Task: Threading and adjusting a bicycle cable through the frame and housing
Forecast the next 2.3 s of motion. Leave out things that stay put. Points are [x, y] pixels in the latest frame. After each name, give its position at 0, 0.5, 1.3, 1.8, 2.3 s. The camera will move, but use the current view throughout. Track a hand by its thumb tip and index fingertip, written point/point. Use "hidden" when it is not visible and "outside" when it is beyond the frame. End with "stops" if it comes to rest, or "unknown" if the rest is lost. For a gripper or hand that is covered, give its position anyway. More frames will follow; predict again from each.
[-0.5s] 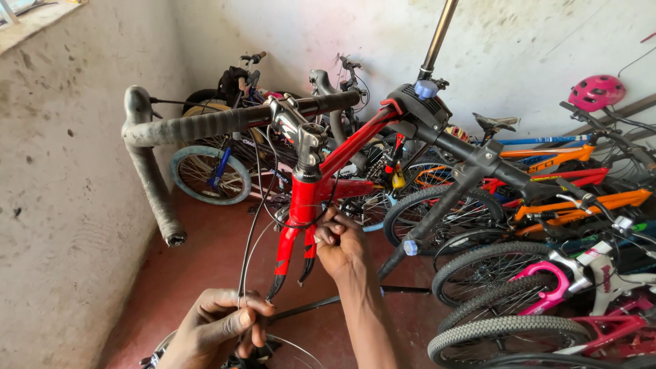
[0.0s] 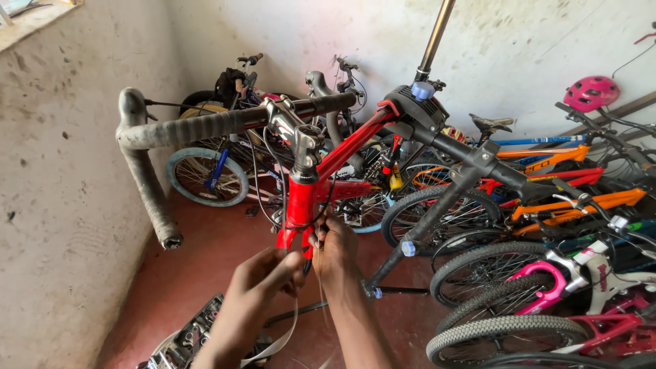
black cable housing: [261, 205] [263, 201] [252, 207] [229, 191] [213, 183]
thin silver inner cable: [293, 316] [320, 333] [351, 243] [358, 209] [363, 236]
left hand: [295, 258]/[302, 272] [317, 244]/[315, 247] [232, 226]/[260, 234] [227, 210]/[228, 255] [201, 206]/[217, 250]
right hand: [327, 214]/[326, 211] [332, 211]/[319, 211] [388, 352]/[392, 337] [347, 213]/[330, 215] [383, 296]/[375, 299]

